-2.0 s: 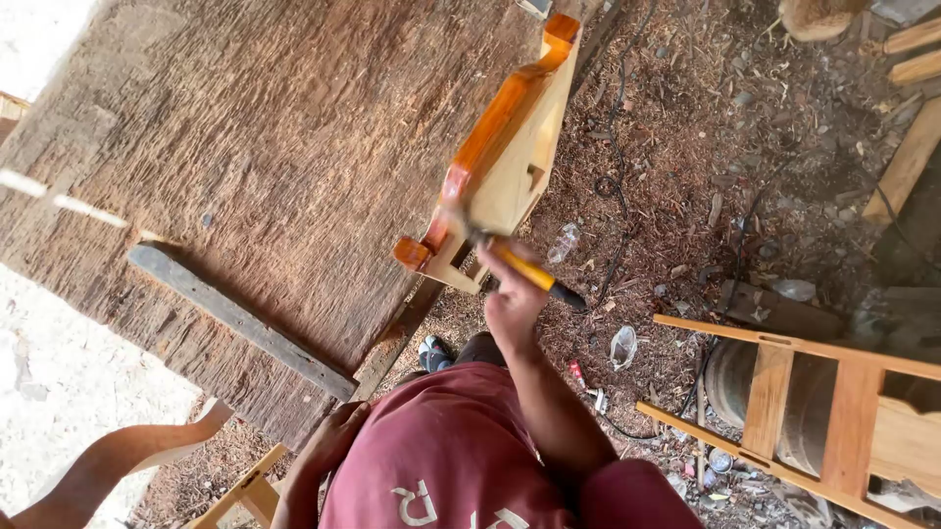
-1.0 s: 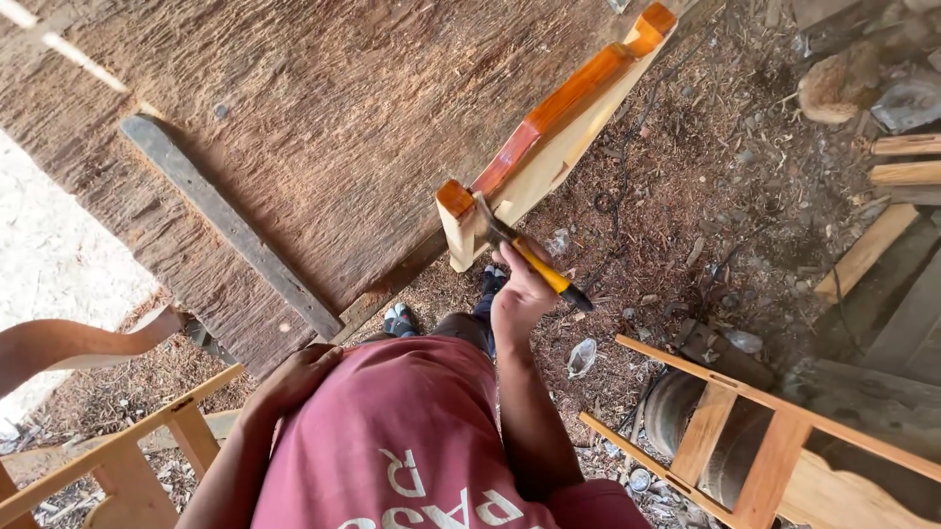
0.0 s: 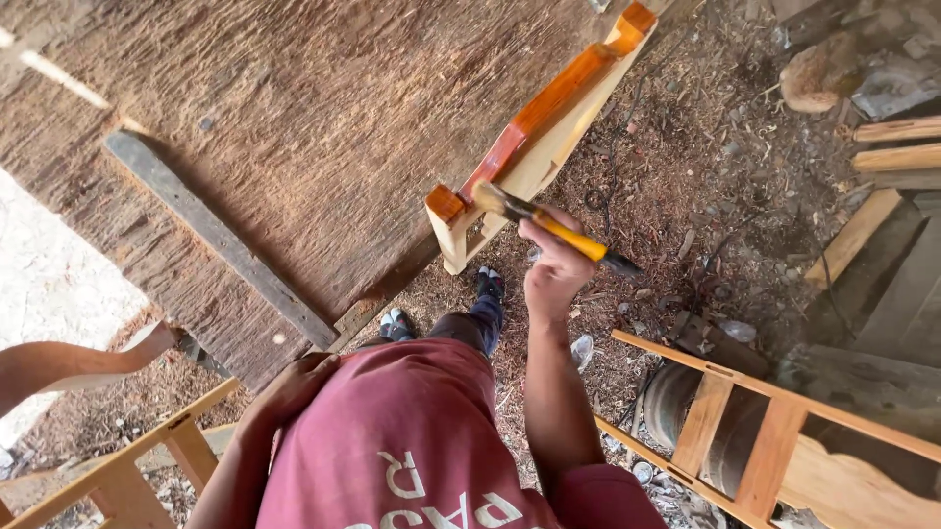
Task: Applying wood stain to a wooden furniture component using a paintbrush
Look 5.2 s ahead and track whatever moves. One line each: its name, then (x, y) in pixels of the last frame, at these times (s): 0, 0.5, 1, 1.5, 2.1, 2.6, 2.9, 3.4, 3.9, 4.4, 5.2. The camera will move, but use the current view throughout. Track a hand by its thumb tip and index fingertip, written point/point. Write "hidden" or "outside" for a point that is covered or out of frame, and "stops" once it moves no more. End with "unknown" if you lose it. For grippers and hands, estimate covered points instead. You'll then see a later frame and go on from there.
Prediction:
yellow-handled paintbrush: (551, 226) (605, 160) (655, 119) (691, 112) (661, 120) (616, 142) (662, 115) (664, 121) (641, 131) (649, 126) (641, 141)
left hand: (342, 355)/(340, 355) (353, 349)/(366, 364) (393, 331)/(395, 339) (408, 324)/(409, 333) (398, 327)/(403, 325) (404, 319)/(403, 326) (402, 323)/(403, 335) (400, 325)/(399, 338) (396, 326)/(395, 336) (394, 320)/(392, 332) (392, 321)/(394, 342)
right hand: (541, 222)/(520, 224) (576, 154)/(575, 152) (629, 124)/(639, 96) (658, 139)/(681, 88) (631, 124)/(639, 110) (600, 147)/(598, 131) (629, 138)/(659, 93) (630, 134)/(655, 101) (618, 129)/(625, 111) (626, 119)/(630, 110) (623, 145)/(637, 131)

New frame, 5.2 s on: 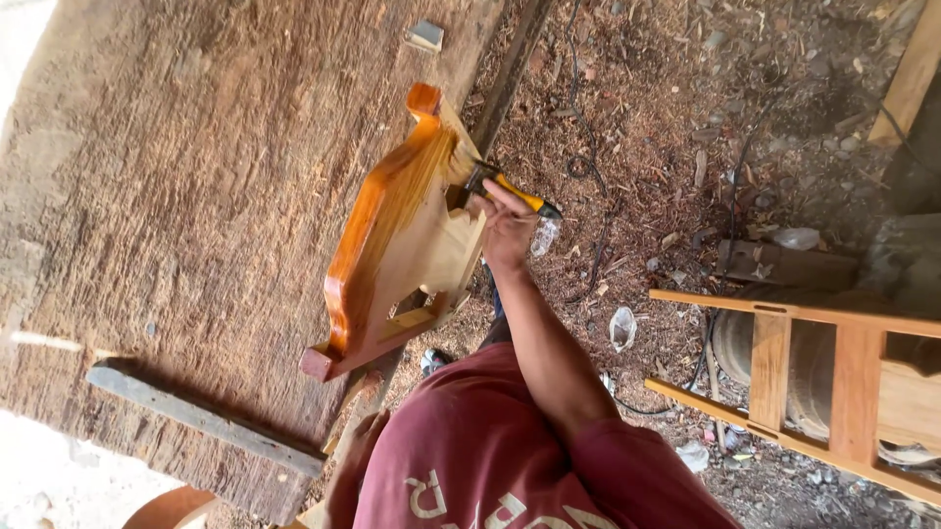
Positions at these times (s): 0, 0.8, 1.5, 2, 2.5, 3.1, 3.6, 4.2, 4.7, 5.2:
yellow-handled paintbrush: (507, 188) (484, 202) (483, 209) (466, 267) (485, 231) (454, 321) (478, 267) (436, 330) (443, 337) (471, 277)
left hand: (382, 411)/(395, 425) (384, 411)/(393, 416) (369, 428)/(372, 428) (365, 465)/(362, 429) (365, 458)/(361, 428) (364, 437)/(365, 426) (363, 447)/(367, 441) (371, 435)/(372, 432) stops
right hand: (493, 198)/(497, 182) (469, 210)/(456, 215) (459, 219)/(455, 216) (455, 279)/(441, 281) (465, 236)/(460, 223) (445, 342)/(413, 321) (466, 293)/(457, 260) (419, 339)/(413, 339) (428, 341)/(410, 352) (459, 298)/(441, 276)

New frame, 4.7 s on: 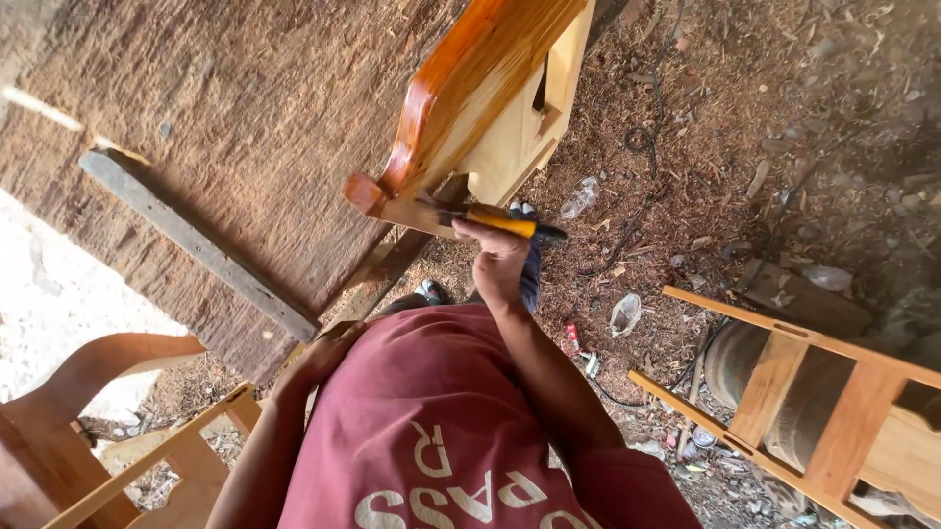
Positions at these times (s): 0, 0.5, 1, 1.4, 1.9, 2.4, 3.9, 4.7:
yellow-handled paintbrush: (493, 222) (548, 161) (487, 214) (569, 129) (553, 127) (490, 192) (477, 216) (498, 210)
right hand: (473, 223)/(453, 225) (521, 189)/(521, 144) (479, 228)/(451, 219) (535, 167)/(546, 111) (530, 137)/(502, 120) (476, 195)/(453, 171) (451, 214)/(429, 196) (479, 219)/(456, 215)

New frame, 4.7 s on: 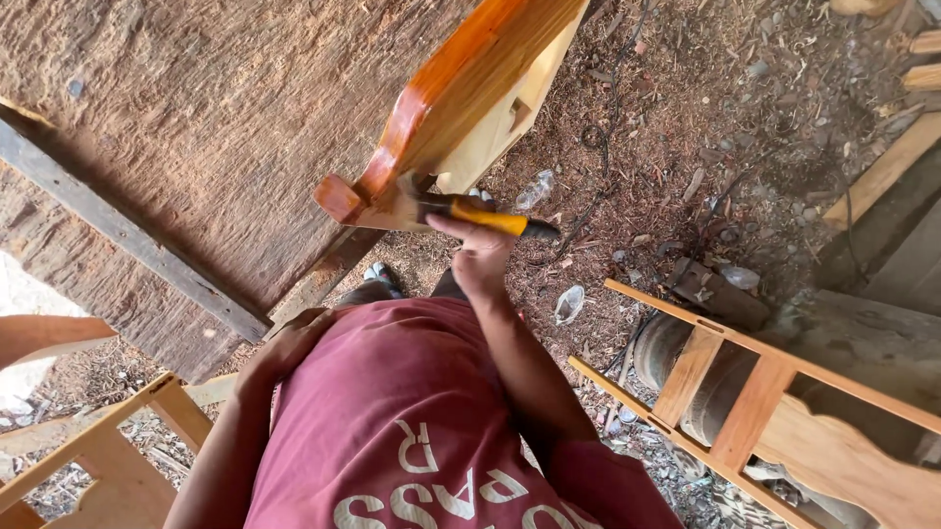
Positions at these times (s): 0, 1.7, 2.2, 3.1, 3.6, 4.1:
yellow-handled paintbrush: (479, 216) (897, 122) outside outside outside outside
left hand: (337, 307)/(338, 313) (604, 172)/(593, 173) outside outside outside outside
right hand: (457, 222)/(437, 219) (859, 134)/(862, 112) outside outside outside outside

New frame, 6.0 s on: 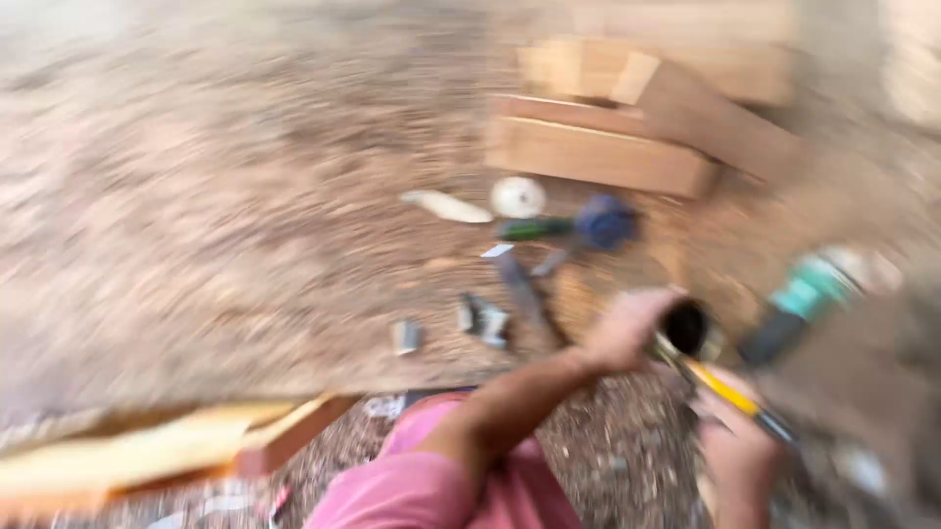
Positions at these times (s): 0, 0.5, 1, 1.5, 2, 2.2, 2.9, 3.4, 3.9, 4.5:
yellow-handled paintbrush: (720, 388) (669, 376) (614, 364) (444, 406) (310, 350) (187, 414) outside outside outside outside
small carved wooden backrest: (332, 401) (332, 401) (332, 401) (264, 365) (274, 405) (276, 488) outside (285, 522) (279, 507) (274, 487)
left hand: (674, 376)/(686, 295) (520, 423)/(518, 391) (205, 497)/(220, 487) (209, 462)/(257, 445) (219, 477)/(265, 449) outside/(246, 525) outside outside outside outside

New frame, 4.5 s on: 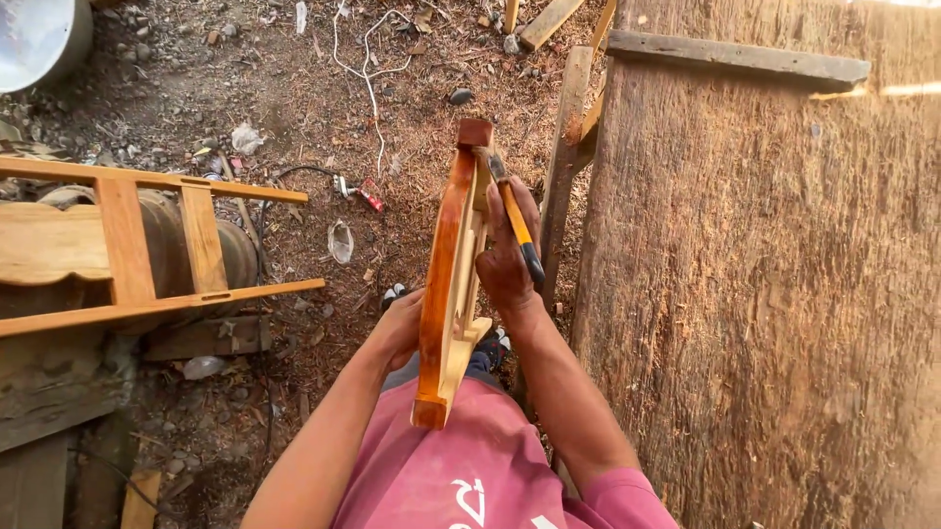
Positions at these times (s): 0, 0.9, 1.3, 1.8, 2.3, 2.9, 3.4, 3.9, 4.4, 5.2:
yellow-handled paintbrush: (512, 209) (516, 211) (514, 227) (499, 217) (501, 224) (505, 217) (524, 311) (471, 333) (467, 318) (482, 291)
small carved wooden backrest: (456, 275) (456, 272) (454, 273) (452, 273) (457, 275) (449, 275) (431, 256) (429, 269) (424, 266) (429, 260)
left hand: (440, 285)/(451, 291) (440, 285)/(453, 288) (440, 285)/(452, 288) (436, 285)/(450, 287) (437, 290)/(448, 292) (438, 284)/(452, 292) (413, 328)/(424, 335) (408, 348)/(416, 350) (377, 354)/(382, 351) (414, 337)/(412, 327)
right hand: (505, 241)/(490, 188) (508, 244)/(495, 196) (504, 258)/(495, 208) (499, 249)/(479, 200) (501, 252)/(479, 204) (503, 246)/(483, 196) (512, 321)/(502, 335) (479, 346)/(458, 359) (478, 335)/(451, 347) (482, 334)/(454, 328)

